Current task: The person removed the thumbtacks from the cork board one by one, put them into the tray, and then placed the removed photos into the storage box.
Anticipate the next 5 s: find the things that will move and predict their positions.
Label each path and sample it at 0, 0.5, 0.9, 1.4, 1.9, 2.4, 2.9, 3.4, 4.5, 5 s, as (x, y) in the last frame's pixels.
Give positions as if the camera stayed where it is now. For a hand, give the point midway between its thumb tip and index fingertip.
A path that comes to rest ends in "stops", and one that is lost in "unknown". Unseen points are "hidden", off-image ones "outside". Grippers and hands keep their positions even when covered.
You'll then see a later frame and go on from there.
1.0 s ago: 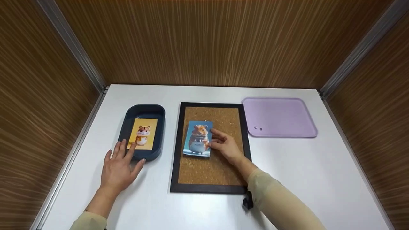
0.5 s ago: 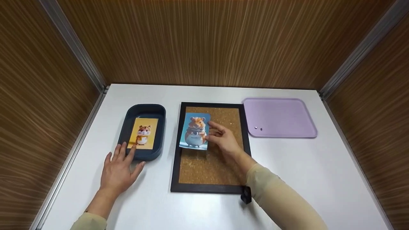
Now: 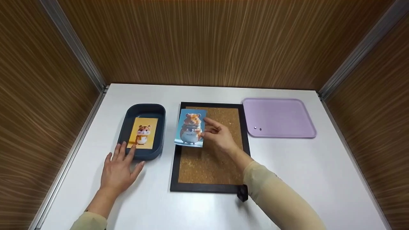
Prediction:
blue hamster photo: (190, 128) (185, 127) (176, 125) (168, 125) (164, 127) (162, 129) (160, 128) (156, 129) (149, 127) (148, 128)
right hand: (207, 125) (201, 123) (193, 122) (185, 121) (180, 123) (177, 124) (175, 124) (171, 125) (162, 122) (160, 122)

